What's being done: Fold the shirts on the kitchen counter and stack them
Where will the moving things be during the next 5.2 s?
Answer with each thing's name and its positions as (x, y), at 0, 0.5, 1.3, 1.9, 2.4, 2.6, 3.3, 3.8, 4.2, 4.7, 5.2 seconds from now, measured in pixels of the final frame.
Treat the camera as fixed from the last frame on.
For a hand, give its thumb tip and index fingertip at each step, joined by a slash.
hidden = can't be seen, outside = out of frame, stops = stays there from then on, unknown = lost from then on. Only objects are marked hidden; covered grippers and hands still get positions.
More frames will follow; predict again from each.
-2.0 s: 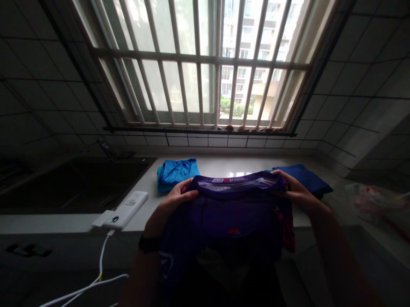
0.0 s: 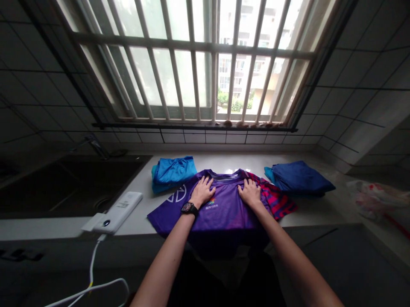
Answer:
purple T-shirt with pink patterned sleeve: (225, 211) (227, 211) (224, 211) (223, 213) (223, 212) (223, 213) (222, 212) (217, 213) (220, 212) (226, 213) (228, 211)
left hand: (214, 188)/(213, 179) (215, 189)/(213, 180) (215, 188)/(213, 179) (215, 188)/(213, 180) (215, 188)/(213, 179) (215, 188)/(213, 179) (215, 188)/(213, 179) (174, 203)/(163, 197) (192, 186)/(189, 190) (210, 201)/(211, 194) (212, 171)/(211, 172)
right hand: (240, 185)/(245, 179) (254, 185)/(252, 177) (256, 179)/(257, 178) (237, 203)/(231, 197) (239, 202)/(235, 191) (238, 194)/(233, 192) (237, 196)/(237, 186) (238, 196)/(236, 187) (237, 197)/(236, 186) (237, 195)/(235, 187) (242, 176)/(247, 177)

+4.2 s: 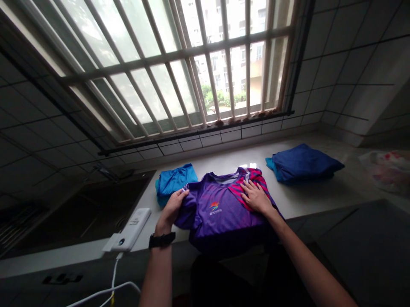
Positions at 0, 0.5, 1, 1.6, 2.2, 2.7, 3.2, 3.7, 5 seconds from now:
purple T-shirt with pink patterned sleeve: (225, 213) (233, 212) (234, 211) (231, 207) (231, 208) (228, 209) (228, 208) (233, 205) (238, 202)
left hand: (193, 193)/(192, 197) (215, 203)/(215, 196) (212, 174)/(211, 175) (201, 219)/(200, 219) (189, 216)/(190, 219) (175, 224)/(184, 220) (204, 215)/(202, 204) (209, 221)/(211, 211) (224, 224)/(220, 216)
right hand: (241, 194)/(239, 184) (241, 192)/(239, 185) (242, 173)/(247, 173) (269, 214)/(274, 215) (276, 213)/(275, 212) (282, 214)/(281, 217) (260, 199)/(257, 191) (264, 193)/(255, 187) (251, 177)/(245, 172)

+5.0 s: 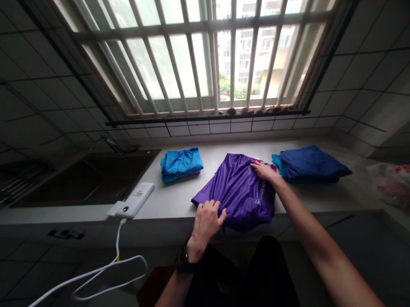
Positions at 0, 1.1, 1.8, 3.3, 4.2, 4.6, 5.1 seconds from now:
purple T-shirt with pink patterned sleeve: (238, 192) (242, 188) (238, 191) (235, 198) (237, 184) (186, 160) (185, 161)
left hand: (223, 209)/(220, 202) (210, 217)/(225, 208) (205, 183)/(203, 173) (210, 208)/(216, 200) (225, 176)/(222, 170) (176, 160)/(167, 154) (185, 160)/(183, 156)
right hand: (255, 170)/(249, 165) (264, 223)/(251, 207) (271, 180)/(271, 169) (252, 211)/(245, 208) (253, 190)/(253, 184) stops

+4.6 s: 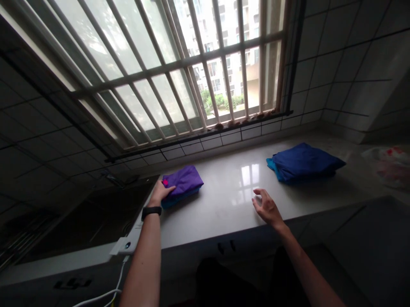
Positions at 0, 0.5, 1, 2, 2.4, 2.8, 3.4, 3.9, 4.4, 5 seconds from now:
blue polo shirt with striped collar: (306, 161) (306, 161) (306, 161) (304, 160) (288, 152) (245, 180) (238, 198) stops
left hand: (173, 183)/(164, 179) (183, 181)/(181, 177) (190, 180)/(189, 178) (223, 216)/(223, 214) (223, 216)/(224, 214) (225, 215)/(226, 208) (225, 215)/(225, 203) (225, 215)/(226, 209) (223, 215)/(225, 209) (229, 220)/(227, 212)
right hand: (254, 199)/(253, 193) (255, 199)/(253, 194) (255, 199)/(252, 194) (281, 166)/(285, 159) (287, 138)/(283, 138) (249, 143)/(250, 144) (243, 192)/(241, 183) (243, 199)/(244, 194) (247, 200)/(246, 195) (250, 198)/(250, 188)

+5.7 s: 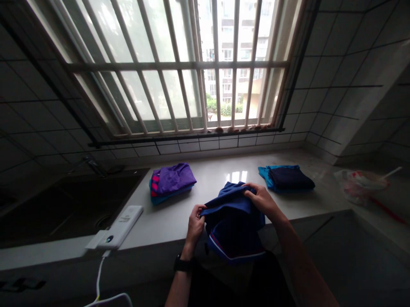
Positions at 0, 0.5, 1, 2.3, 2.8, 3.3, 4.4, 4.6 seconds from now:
blue polo shirt with striped collar: (234, 218) (232, 210) (236, 212) (239, 245) (233, 225) (252, 239) (238, 204) (231, 205)
left hand: (207, 214)/(206, 209) (205, 208)/(204, 203) (195, 205)/(195, 201) unknown
right hand: (244, 193)/(241, 190) (250, 176)/(250, 169) (258, 174)/(258, 163) (257, 212)/(250, 205) (254, 205)/(244, 201) (261, 198)/(252, 201) (268, 142)/(273, 155) (253, 152)/(253, 148)

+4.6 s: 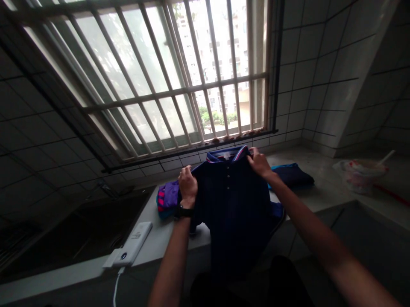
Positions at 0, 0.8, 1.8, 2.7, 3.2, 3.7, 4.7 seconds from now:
blue polo shirt with striped collar: (233, 211) (232, 221) (236, 223) (233, 220) (234, 224) stops
left hand: (197, 174)/(196, 170) (213, 214)/(210, 205) (220, 202)/(218, 194) (217, 201)/(215, 195) (217, 202)/(217, 198) (215, 200)/(213, 193) (221, 203)/(219, 188)
right hand: (247, 158)/(247, 153) (245, 202)/(245, 193) (250, 198)/(250, 190) (245, 199)/(245, 194) (234, 196)/(233, 188) (234, 195)/(233, 192) (233, 198)/(231, 193)

